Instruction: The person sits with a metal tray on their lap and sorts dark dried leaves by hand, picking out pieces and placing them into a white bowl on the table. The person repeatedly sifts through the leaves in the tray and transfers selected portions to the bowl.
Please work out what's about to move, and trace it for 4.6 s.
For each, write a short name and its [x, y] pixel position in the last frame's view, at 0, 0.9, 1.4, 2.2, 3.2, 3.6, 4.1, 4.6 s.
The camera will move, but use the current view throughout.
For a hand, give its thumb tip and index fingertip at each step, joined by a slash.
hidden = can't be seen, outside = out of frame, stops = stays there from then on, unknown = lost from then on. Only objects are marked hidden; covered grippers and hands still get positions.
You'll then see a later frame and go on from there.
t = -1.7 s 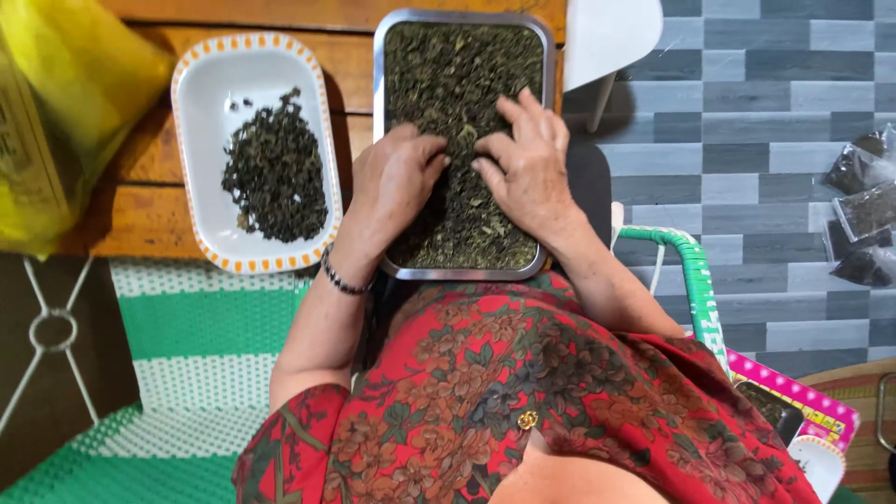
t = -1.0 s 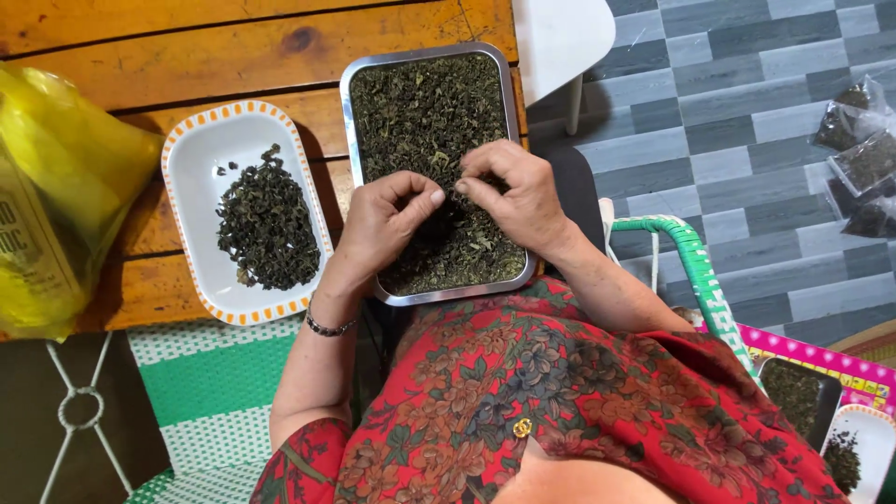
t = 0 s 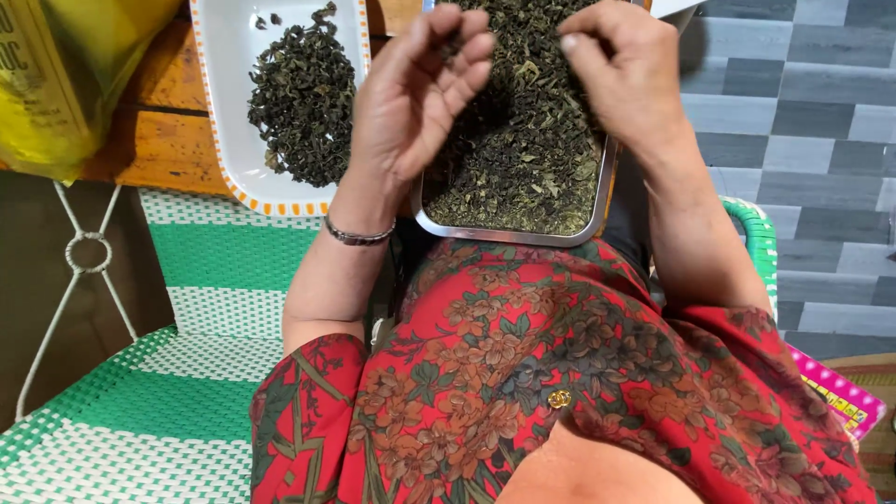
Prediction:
left hand: [424, 28]/[459, 16] [377, 18]/[401, 10] [390, 22]/[405, 12] outside/[206, 8] [210, 66]/[212, 61] [215, 82]/[196, 92] [518, 28]/outside [523, 68]/[514, 38]
right hand: [568, 38]/[562, 32] [544, 57]/[546, 38] [539, 61]/[539, 36] [341, 45]/[339, 30] [601, 54]/outside [606, 35]/outside [606, 25]/outside [607, 34]/outside

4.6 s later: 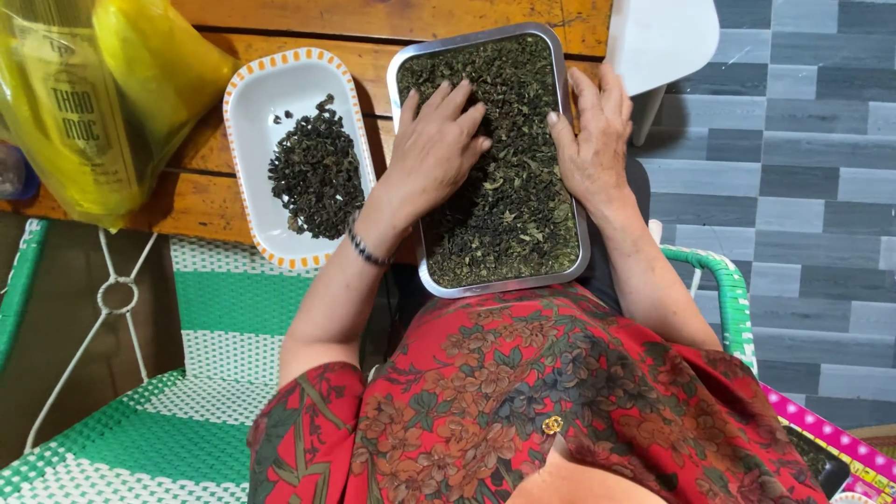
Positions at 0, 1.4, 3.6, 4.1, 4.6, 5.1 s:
left hand: [484, 144]/[476, 121] [470, 168]/[472, 163] [387, 127]/[381, 123] [398, 126]/[399, 110] [391, 123]/[393, 115] [438, 123]/[423, 126]
right hand: [552, 117]/[570, 76] [495, 199]/[502, 194] unknown

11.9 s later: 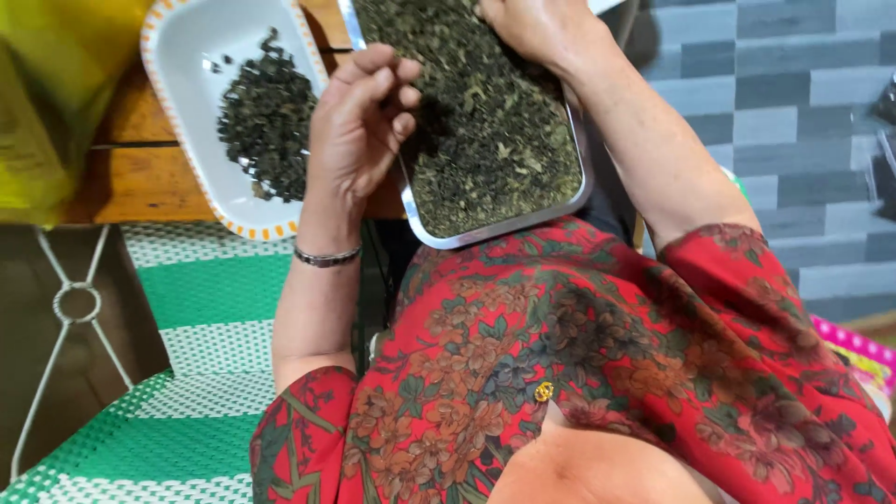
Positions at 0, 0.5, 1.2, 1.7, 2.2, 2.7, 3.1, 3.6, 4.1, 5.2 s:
left hand: [391, 79]/[387, 58] [399, 85]/[398, 66] [400, 79]/[401, 58] [376, 67]/[375, 36] [173, 49]/[161, 16] [311, 91]/[278, 45] [466, 162]/[465, 135] [459, 157]/[454, 143] [457, 145]/[451, 131] [466, 127]/[452, 133]

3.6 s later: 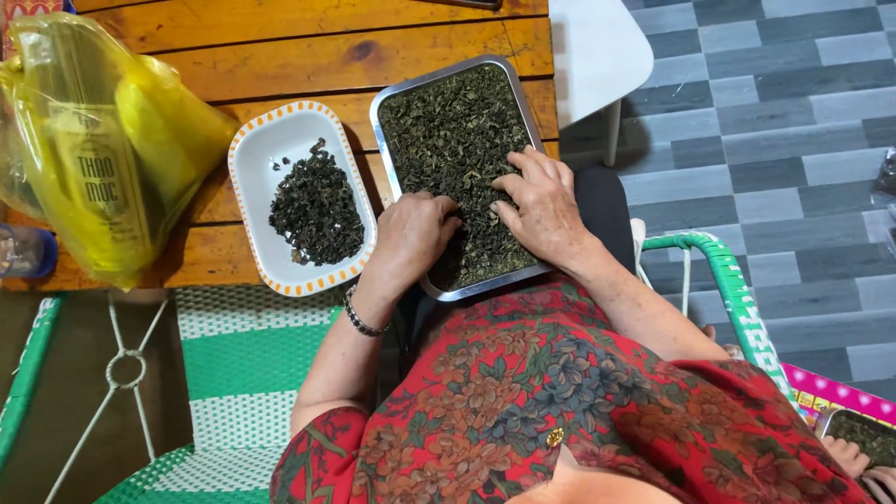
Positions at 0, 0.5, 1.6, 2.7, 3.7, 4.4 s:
left hand: [456, 223]/[452, 213] [451, 211]/[447, 201] [455, 195]/[446, 201] [404, 166]/[405, 151] [403, 170]/[405, 157] [407, 172]/[409, 160]
right hand: [497, 208]/[497, 187] [486, 191]/[490, 187] [496, 178]/[500, 177] [483, 137]/[480, 135] [473, 147]/[475, 146] [476, 149]/[476, 149]

